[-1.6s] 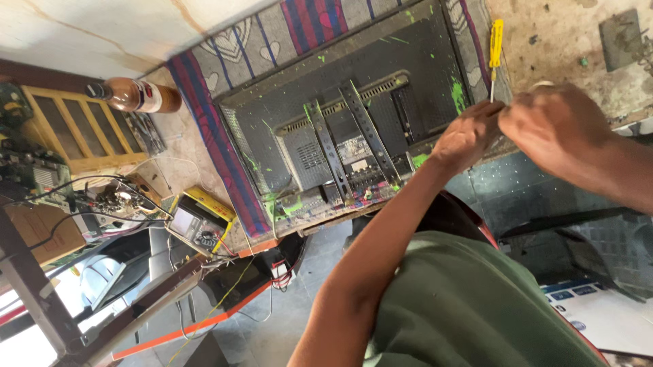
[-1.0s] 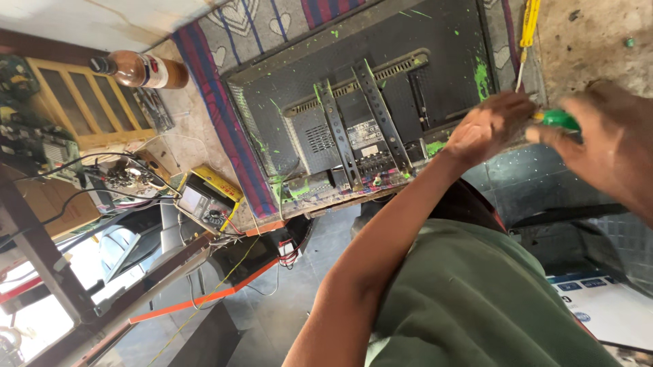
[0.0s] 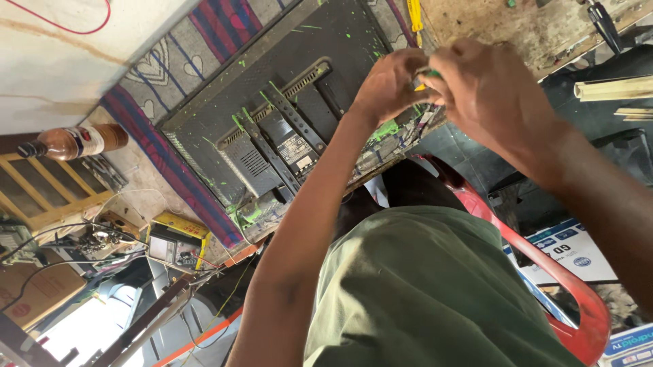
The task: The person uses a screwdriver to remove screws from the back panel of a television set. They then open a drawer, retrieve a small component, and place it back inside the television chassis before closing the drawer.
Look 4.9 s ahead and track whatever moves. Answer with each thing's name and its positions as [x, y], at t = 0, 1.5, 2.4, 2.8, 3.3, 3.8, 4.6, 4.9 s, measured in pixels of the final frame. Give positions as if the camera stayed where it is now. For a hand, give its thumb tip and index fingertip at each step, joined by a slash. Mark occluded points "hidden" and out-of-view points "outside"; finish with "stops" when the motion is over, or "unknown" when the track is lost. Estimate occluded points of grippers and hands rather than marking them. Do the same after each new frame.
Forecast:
green-handled screwdriver with yellow shaft: [431, 75] [441, 90] [504, 97] [496, 112] [306, 240] [280, 266] [269, 264] [275, 252]
left hand: [435, 100]/[428, 83] [393, 97]/[413, 88] [403, 16]/[419, 0] [326, 46]/[329, 31] [284, 200]/[275, 191] [272, 198]/[268, 199] [279, 201]/[276, 198] [275, 202]/[274, 195]
right hand: [438, 93]/[442, 69] [472, 103]/[445, 87] [529, 119]/[527, 98] [506, 125]/[526, 102] [323, 247]/[317, 238] [294, 271]/[286, 265] [277, 267]/[273, 261] [275, 262]/[296, 253]

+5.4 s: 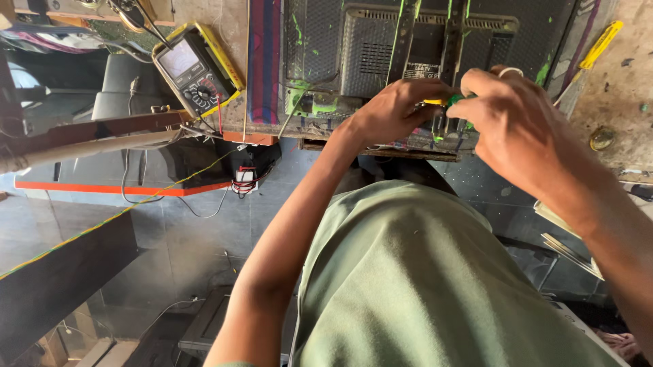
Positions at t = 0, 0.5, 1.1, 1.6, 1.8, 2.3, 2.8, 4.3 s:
green-handled screwdriver with yellow shaft: [449, 101] [442, 95] [458, 94] [452, 121] [450, 103] [314, 97] [292, 110] hidden
left hand: [432, 112]/[452, 95] [449, 104]/[452, 81] [416, 94]/[424, 87] [420, 110]/[429, 100] [420, 108]/[428, 99] [421, 115]/[423, 91] [353, 149]/[355, 129] [259, 93]/[253, 80]
right hand: [487, 116]/[458, 110] [477, 106]/[459, 95] [467, 97]/[465, 92] [462, 134]/[463, 119] [456, 119]/[475, 102] [324, 110]/[324, 91] [320, 133]/[299, 119] [240, 86]/[238, 85]

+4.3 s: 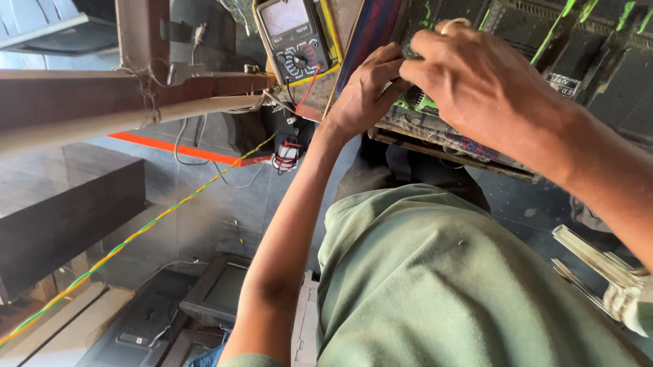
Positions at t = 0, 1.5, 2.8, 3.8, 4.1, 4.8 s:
green-handled screwdriver with yellow shaft: hidden [416, 76] [425, 68] [436, 100] [424, 102] [416, 90]
left hand: [408, 87]/[410, 70] [430, 75]/[432, 50] [400, 69]/[401, 64] [376, 100]/[382, 99] [385, 108]/[379, 93] [405, 95]/[415, 73]
right hand: [429, 75]/[423, 74] [435, 75]/[429, 74] [450, 71]/[433, 62] [435, 106]/[445, 91] [426, 108]/[432, 97] [412, 104]/[450, 103]

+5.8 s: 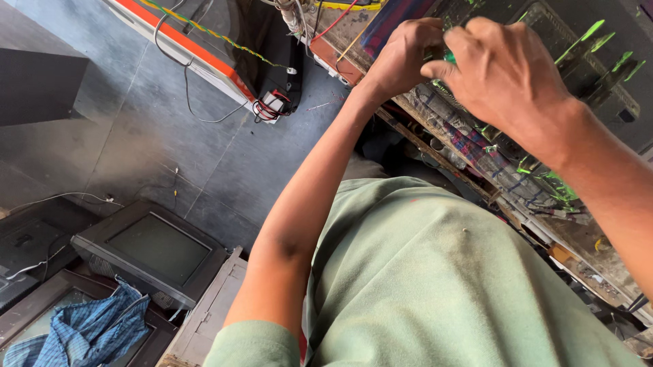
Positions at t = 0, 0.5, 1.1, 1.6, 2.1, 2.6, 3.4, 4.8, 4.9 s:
green-handled screwdriver with yellow shaft: [448, 58] [443, 59] [444, 53] [440, 66] [423, 70] [415, 68] [420, 59] [422, 66] [423, 65]
left hand: [444, 61]/[437, 45] [413, 90]/[416, 78] [419, 90]/[417, 70] [426, 93]/[418, 73] [415, 90]/[407, 72] stops
right hand: [442, 69]/[457, 52] [465, 50]/[465, 57] [450, 55]/[455, 43] [447, 71]/[444, 56] [430, 79]/[445, 63] [439, 71]/[425, 63] [432, 61]/[431, 52] [424, 76]/[436, 57] [424, 73]/[437, 55]

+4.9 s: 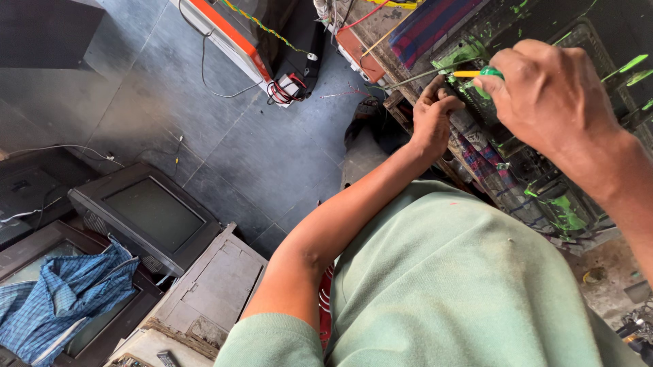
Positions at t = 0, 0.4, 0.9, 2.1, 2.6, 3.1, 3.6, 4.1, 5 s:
green-handled screwdriver with yellow shaft: [484, 73] [481, 74] [487, 75] [489, 144] [428, 157] [430, 156] [432, 151] [447, 161] [446, 153]
left hand: [455, 100]/[442, 77] [455, 101]/[443, 77] [456, 102]/[445, 78] [451, 91]/[459, 94] [476, 101]/[471, 102] [477, 101]/[467, 108] [477, 103]/[472, 99] [461, 96]/[469, 93] [466, 99]/[477, 93]
right hand: [483, 81]/[501, 67] [490, 79]/[491, 66] [498, 85]/[497, 63] [496, 161]/[506, 152] [434, 148]/[424, 149] [436, 147]/[428, 151] [434, 145]/[423, 153] [446, 160]/[431, 163] [449, 152]/[430, 153]

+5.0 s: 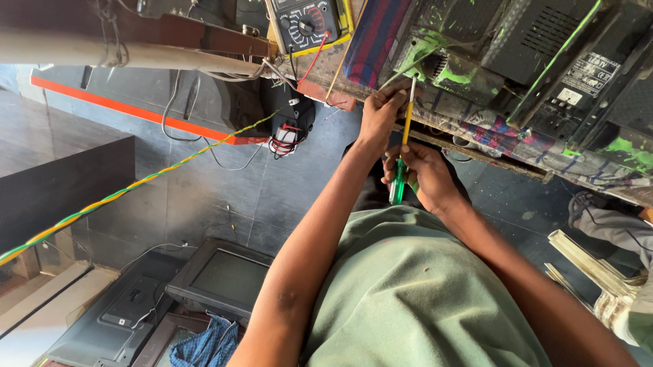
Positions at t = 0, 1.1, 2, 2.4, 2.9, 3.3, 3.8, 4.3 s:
green-handled screwdriver with yellow shaft: [403, 151] [473, 183] outside outside outside [639, 17] [619, 39] [605, 49]
left hand: [404, 94]/[414, 83] [396, 73]/[399, 77] [483, 113]/[481, 95] [544, 99]/[537, 84] [535, 93]/[533, 85] [537, 86]/[535, 78] [536, 86]/[534, 77] [540, 84]/[528, 70]
right hand: [405, 149]/[390, 157] [473, 203]/[471, 175] outside outside outside outside [639, 31]/outside [617, 43]/outside

